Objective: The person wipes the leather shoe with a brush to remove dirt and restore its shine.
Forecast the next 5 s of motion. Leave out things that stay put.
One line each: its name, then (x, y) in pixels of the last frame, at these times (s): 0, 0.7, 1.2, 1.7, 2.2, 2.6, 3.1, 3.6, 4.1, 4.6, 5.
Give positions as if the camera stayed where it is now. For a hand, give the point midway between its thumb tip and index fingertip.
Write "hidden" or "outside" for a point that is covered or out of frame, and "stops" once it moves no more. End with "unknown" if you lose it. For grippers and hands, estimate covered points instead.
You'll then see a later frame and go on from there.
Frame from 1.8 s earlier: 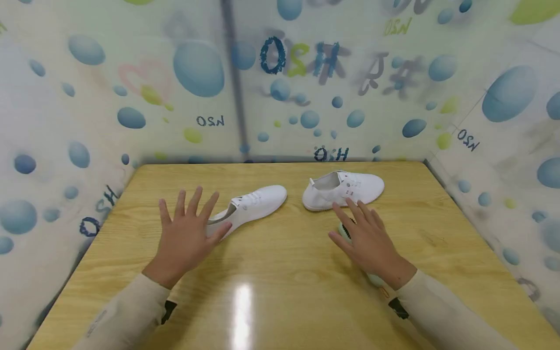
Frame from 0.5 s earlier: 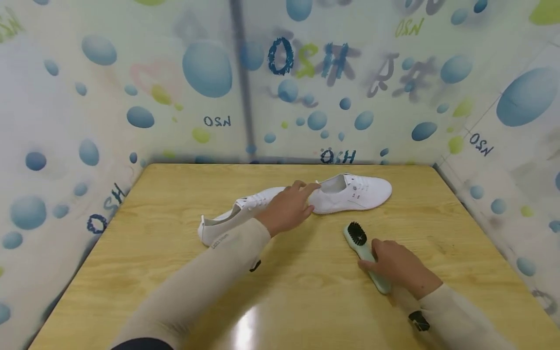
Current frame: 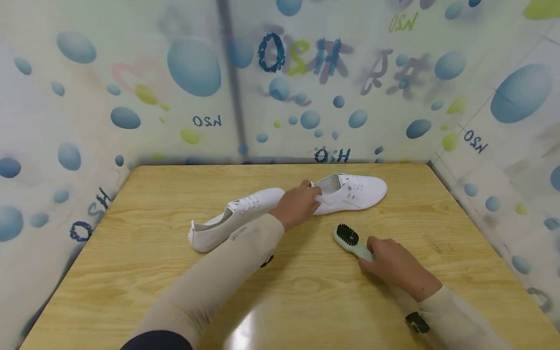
white leather shoe: (347, 194) (335, 210) (321, 229) (306, 244) (304, 255) (304, 252) (307, 240) stops
pale green shoe brush: (361, 250) (355, 256) (344, 270) (330, 276) (318, 240) (299, 225) (288, 242) (289, 246) (283, 251) (283, 251) (286, 247)
left hand: (315, 199) (299, 214) (278, 235) (260, 248) (260, 243) (263, 248) stops
right hand: (360, 260) (356, 263) (349, 277) (333, 276) (320, 245) (308, 233) (294, 248) (294, 252) (291, 257) (291, 257) (294, 254)

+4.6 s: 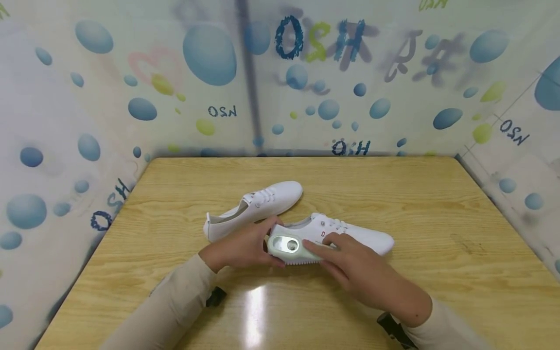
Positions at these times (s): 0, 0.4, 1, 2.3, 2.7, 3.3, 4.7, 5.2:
pale green shoe brush: (304, 249) (307, 244) (310, 243) (309, 247) (315, 241) (312, 246) (311, 249) (309, 245)
right hand: (309, 254) (312, 251) (312, 249) (313, 253) (318, 247) (316, 252) stops

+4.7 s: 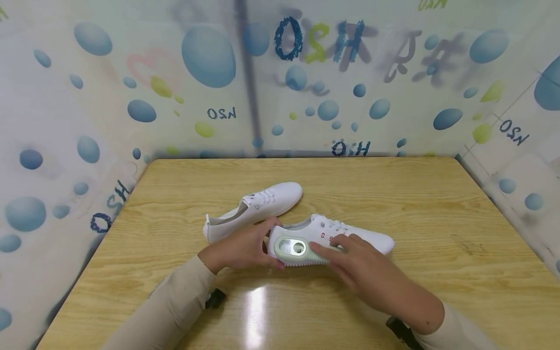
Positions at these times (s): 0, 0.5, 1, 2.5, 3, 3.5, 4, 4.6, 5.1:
white leather shoe: (326, 238) (326, 238) (326, 232) (326, 236) (326, 231) (326, 235) (319, 250) (327, 234) (326, 235)
pale green shoe brush: (311, 251) (309, 246) (325, 243) (306, 248) (330, 245) (314, 247) (343, 243) (319, 250) (338, 252)
right hand: (316, 256) (317, 253) (330, 252) (308, 252) (330, 247) (315, 250) (343, 245) (321, 250) (340, 253)

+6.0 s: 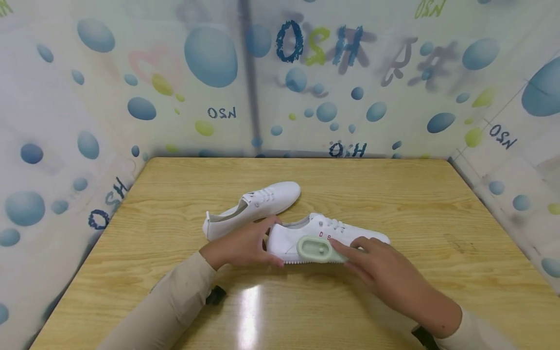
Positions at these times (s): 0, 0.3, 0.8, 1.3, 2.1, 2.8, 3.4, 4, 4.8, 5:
white leather shoe: (325, 235) (325, 236) (324, 235) (325, 234) (324, 234) (323, 232) (323, 229) (319, 252) (311, 251) (312, 253)
pale green shoe brush: (332, 253) (341, 254) (317, 251) (339, 251) (312, 249) (344, 249) (333, 245) (336, 241) (332, 242) (327, 242)
left hand: (279, 246) (279, 246) (279, 246) (279, 245) (279, 246) (279, 245) (279, 246) (279, 244) (268, 244) (267, 245)
right hand: (334, 255) (343, 257) (320, 254) (341, 254) (314, 250) (346, 252) (334, 247) (335, 242) (330, 244) (327, 244)

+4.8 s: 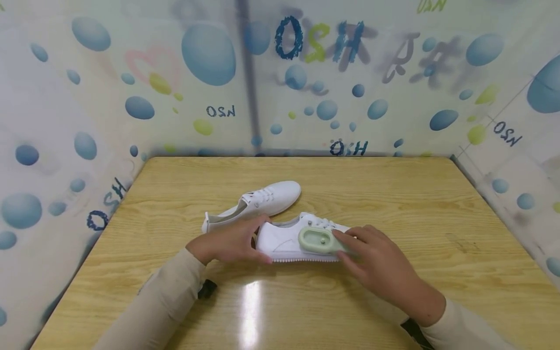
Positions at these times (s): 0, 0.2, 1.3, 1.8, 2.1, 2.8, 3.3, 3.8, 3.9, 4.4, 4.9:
white leather shoe: (312, 252) (313, 254) (304, 245) (312, 242) (315, 242) (307, 245) (316, 243) (305, 245) (304, 245) (313, 243) (312, 235)
pale green shoe brush: (333, 243) (328, 243) (337, 245) (348, 247) (357, 246) (338, 249) (364, 247) (339, 249) (338, 249) (358, 245) (367, 244)
right hand: (331, 245) (328, 245) (337, 248) (350, 249) (358, 249) (337, 250) (364, 251) (338, 251) (337, 251) (357, 249) (367, 247)

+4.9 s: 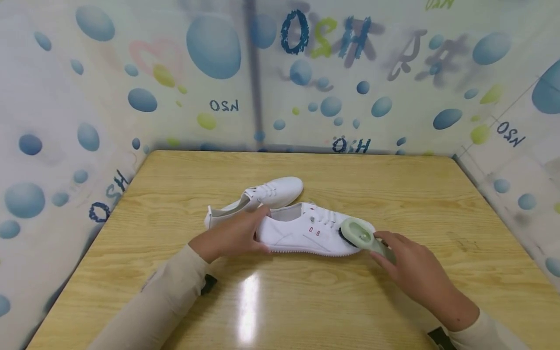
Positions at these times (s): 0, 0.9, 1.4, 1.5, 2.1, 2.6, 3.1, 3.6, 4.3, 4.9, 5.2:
pale green shoe brush: (369, 241) (370, 249) (378, 236) (382, 239) (368, 239) (382, 244) (367, 243) (377, 240) (368, 239) (384, 246) (371, 249)

